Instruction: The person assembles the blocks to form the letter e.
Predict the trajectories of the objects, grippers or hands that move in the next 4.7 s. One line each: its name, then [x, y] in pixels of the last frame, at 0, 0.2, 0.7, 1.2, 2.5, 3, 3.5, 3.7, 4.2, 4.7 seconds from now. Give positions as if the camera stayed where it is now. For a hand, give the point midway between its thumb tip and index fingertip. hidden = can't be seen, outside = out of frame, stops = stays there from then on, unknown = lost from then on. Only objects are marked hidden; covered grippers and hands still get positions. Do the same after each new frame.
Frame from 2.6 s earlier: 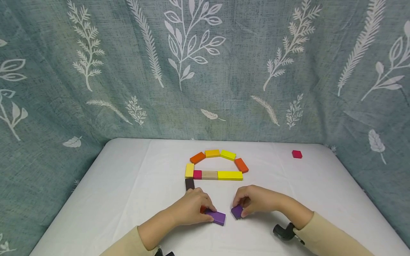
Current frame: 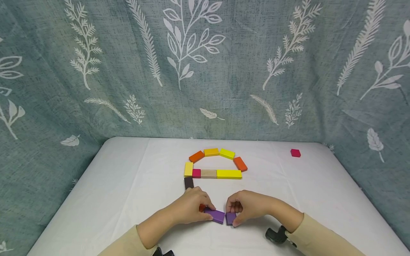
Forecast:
small red square block: [295, 153] [295, 153] [295, 153] [295, 153] [295, 153] [295, 153] [295, 153] [295, 152] [294, 155] [286, 162]
right hand: [234, 216] [234, 216] [234, 216] [234, 216] [278, 161] [294, 151] [298, 151] [297, 151] [295, 154] [286, 161]

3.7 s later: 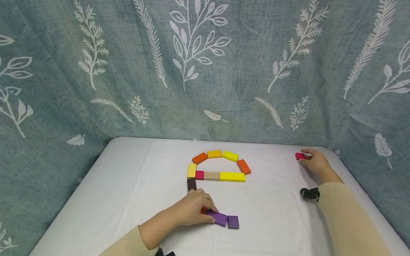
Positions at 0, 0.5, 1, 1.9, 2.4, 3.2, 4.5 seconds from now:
small red square block: [300, 156] [299, 159] [290, 166] [276, 194] [264, 207] [249, 220] [246, 221]
right hand: [302, 155] [300, 158] [291, 164] [276, 192] [265, 204] [251, 217] [248, 218]

